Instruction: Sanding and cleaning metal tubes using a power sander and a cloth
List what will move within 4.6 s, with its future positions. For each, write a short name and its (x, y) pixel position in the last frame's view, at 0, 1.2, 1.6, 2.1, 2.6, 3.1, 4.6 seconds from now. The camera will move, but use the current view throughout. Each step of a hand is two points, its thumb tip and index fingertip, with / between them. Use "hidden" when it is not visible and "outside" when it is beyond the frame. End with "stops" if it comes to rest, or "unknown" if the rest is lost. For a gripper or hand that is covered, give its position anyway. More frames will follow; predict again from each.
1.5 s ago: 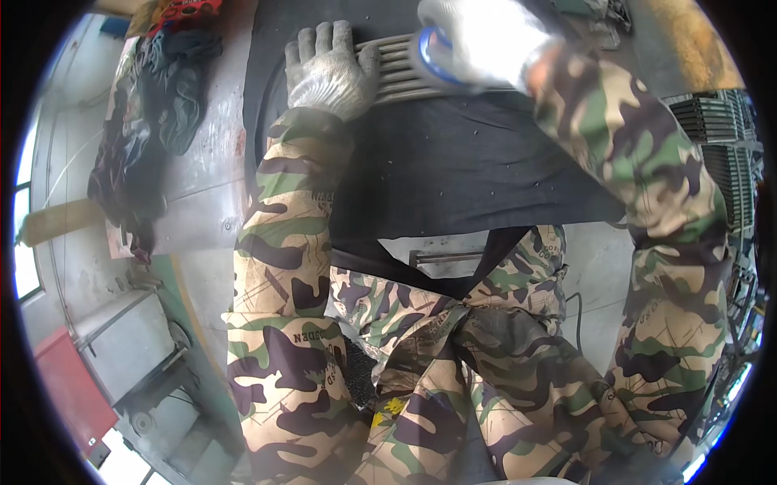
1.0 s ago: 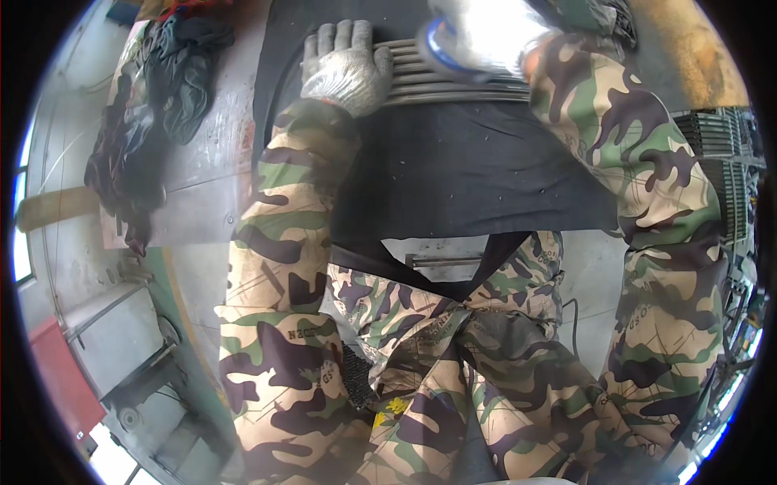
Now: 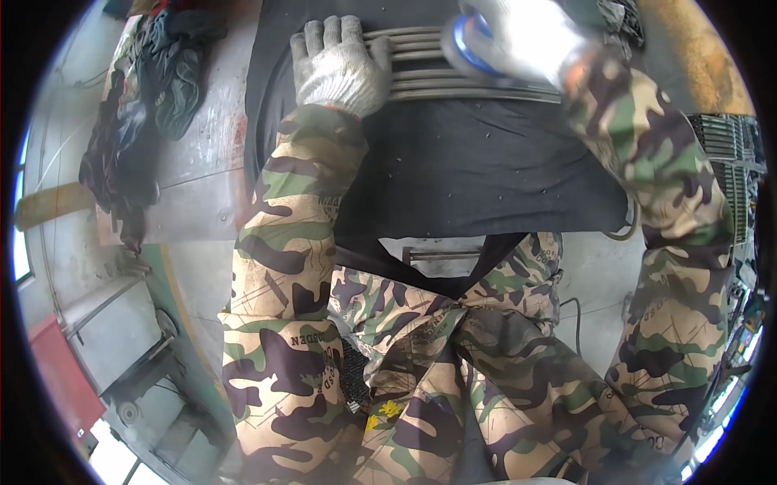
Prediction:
blue power sander: (474, 47) (544, 44) (544, 65) (528, 61) (516, 54) (504, 33) (508, 31)
row of metal tubes: (430, 64) (460, 61) (461, 65) (456, 70) (460, 70) (468, 62) (475, 69)
left hand: (376, 38)/(353, 22) (402, 33)/(381, 16) (400, 34)/(386, 25) (403, 37)/(383, 5) (417, 39)/(396, 12) (417, 30)/(394, 6) (425, 27)/(391, 3)
right hand: (472, 26)/(480, 13) (544, 28)/(545, 13) (546, 53)/(543, 29) (533, 52)/(526, 28) (514, 39)/(511, 18) (498, 16)/outside (499, 9)/outside

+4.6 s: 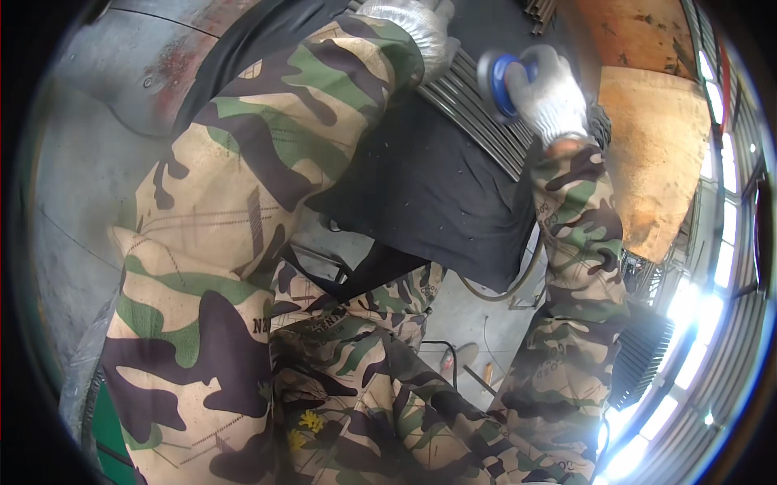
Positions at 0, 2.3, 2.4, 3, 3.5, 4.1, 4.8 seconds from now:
blue power sander: (505, 85) (464, 90) (483, 116) (492, 115) (460, 122) (475, 134) (494, 111)
row of metal tubes: (459, 95) (401, 76) (424, 89) (440, 87) (423, 81) (439, 86) (444, 90)
left hand: (452, 35)/outside (394, 49)/(405, 13) (400, 50)/(411, 14) (406, 70)/(424, 29) (413, 63)/(425, 36) (431, 52)/(435, 31) (436, 54)/(436, 31)
right hand: (517, 67)/(527, 60) (476, 89)/(480, 80) (479, 97)/(484, 91) (482, 100)/(490, 92) (473, 112)/(478, 98) (474, 157)/(493, 114) (483, 139)/(507, 103)

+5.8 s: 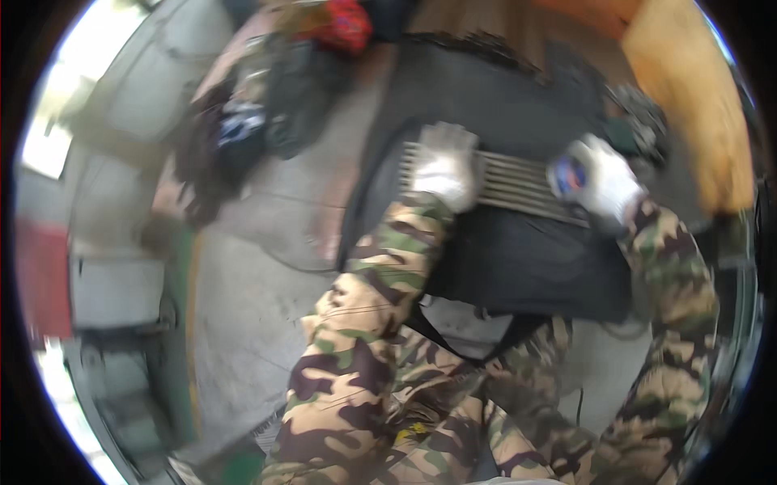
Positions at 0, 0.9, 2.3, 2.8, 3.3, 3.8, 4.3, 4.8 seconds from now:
blue power sander: (568, 177) (585, 181) (575, 149) (543, 161) (561, 162) (545, 142) (560, 160) (565, 162)
row of metal tubes: (500, 182) (521, 182) (526, 172) (505, 169) (517, 168) (515, 173) (520, 175) (508, 179)
left hand: (491, 155)/(485, 135) (489, 158)/(486, 135) (485, 144)/(488, 113) (494, 143)/(488, 114) (486, 139)/(475, 109) (486, 141)/(477, 114) (479, 141)/(470, 113) (467, 150)/(457, 117)
right hand: (580, 201)/(583, 169) (587, 197)/(589, 168) (566, 163)/(563, 148) (558, 151)/(556, 132) (562, 152)/(560, 135) (545, 135)/(544, 121) (554, 142)/(559, 134) (569, 149)/(574, 143)

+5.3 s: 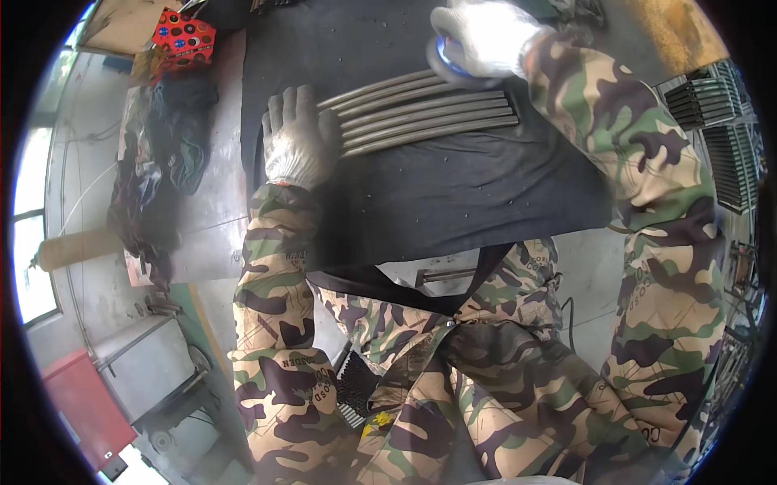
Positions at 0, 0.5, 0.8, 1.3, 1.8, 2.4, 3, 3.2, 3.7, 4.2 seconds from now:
blue power sander: (454, 57) (432, 74) (401, 72) (373, 101) (383, 83) (378, 81) (378, 91) (361, 116) (365, 104) (408, 101)
row of metal tubes: (391, 113) (379, 113) (379, 113) (356, 138) (372, 122) (389, 129) (359, 131) (350, 132) (364, 145) (378, 127)
left hand: (328, 112)/(309, 91) (317, 108)/(297, 87) (326, 106)/(304, 83) (338, 107)/(316, 83) (325, 115)/(309, 92) (333, 136)/(313, 105) unknown
right hand: (450, 52)/(451, 39) (429, 60)/(424, 42) (395, 59)/(387, 45) (394, 63)/(387, 47) (369, 75)/(363, 63) (350, 79)/(359, 65) (358, 85)/(364, 74) (354, 98)/(348, 82) (365, 85)/(371, 70) (406, 81)/(413, 69)

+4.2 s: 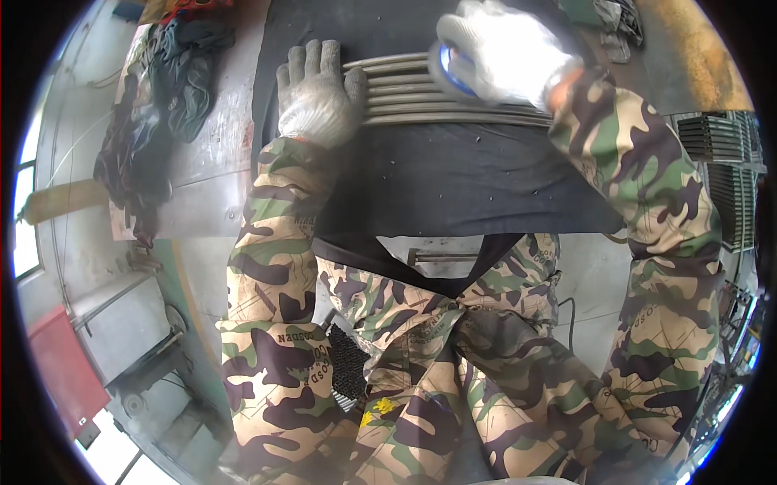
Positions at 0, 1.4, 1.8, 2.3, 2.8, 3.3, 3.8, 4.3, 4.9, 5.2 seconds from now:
blue power sander: (456, 68) (516, 50) (492, 76) (444, 57) (463, 80) (507, 84) (509, 59) (508, 61) (500, 62) (495, 63)
row of metal tubes: (413, 90) (425, 80) (417, 79) (413, 79) (412, 82) (425, 85) (425, 86) (426, 92) (417, 96) (426, 101)
left hand: (356, 69)/(333, 43) (350, 54)/(325, 30) (356, 57)/(329, 28) (373, 63)/(342, 33) (376, 66)/(344, 33) (361, 71)/(338, 37) (357, 80)/(339, 47) (361, 96)/(342, 55) (357, 89)/(350, 56) (366, 100)/(360, 66)
right hand: (460, 48)/(468, 38) (511, 41)/(511, 26) (491, 64)/(487, 46) (439, 45)/(436, 29) (460, 63)/(458, 46) (509, 74)/(502, 56) (511, 56)/(504, 37) (503, 48)/(499, 29) (501, 51)/(496, 32) (494, 58)/(485, 36)

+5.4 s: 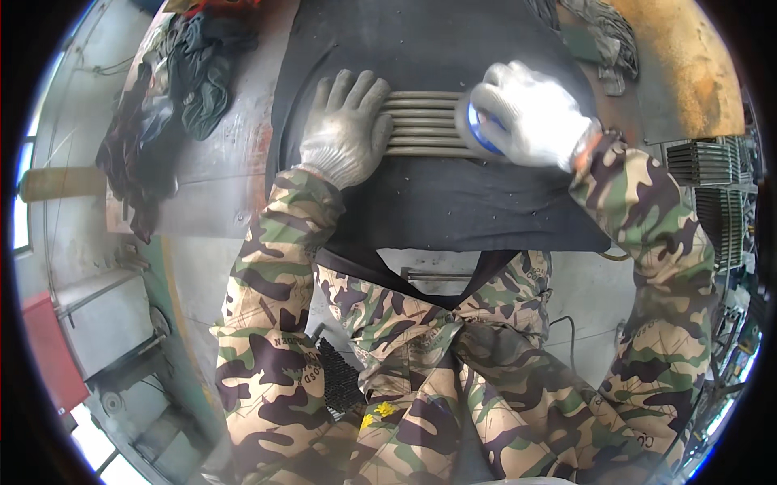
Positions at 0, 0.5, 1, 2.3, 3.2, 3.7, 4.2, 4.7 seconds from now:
blue power sander: (486, 125) (457, 110) (406, 104) (478, 110) (454, 134) (450, 92) (520, 130) (513, 116)
row of metal tubes: (430, 124) (422, 121) (393, 133) (431, 122) (407, 122) (422, 123) (431, 125) (430, 134)
left hand: (384, 116)/(384, 82) (377, 110)/(367, 74) (369, 115)/(357, 81) (374, 102)/(361, 69) (371, 95)/(355, 64) (376, 98)/(360, 67) (370, 104)/(354, 69) (369, 124)/(357, 88)
right hand: (493, 113)/(483, 90) (455, 104)/(448, 85) (417, 93)/(410, 74) (467, 103)/(462, 85) (467, 113)/(465, 95) (451, 77)/(460, 66) (526, 124)/(521, 104) (519, 113)/(514, 94)

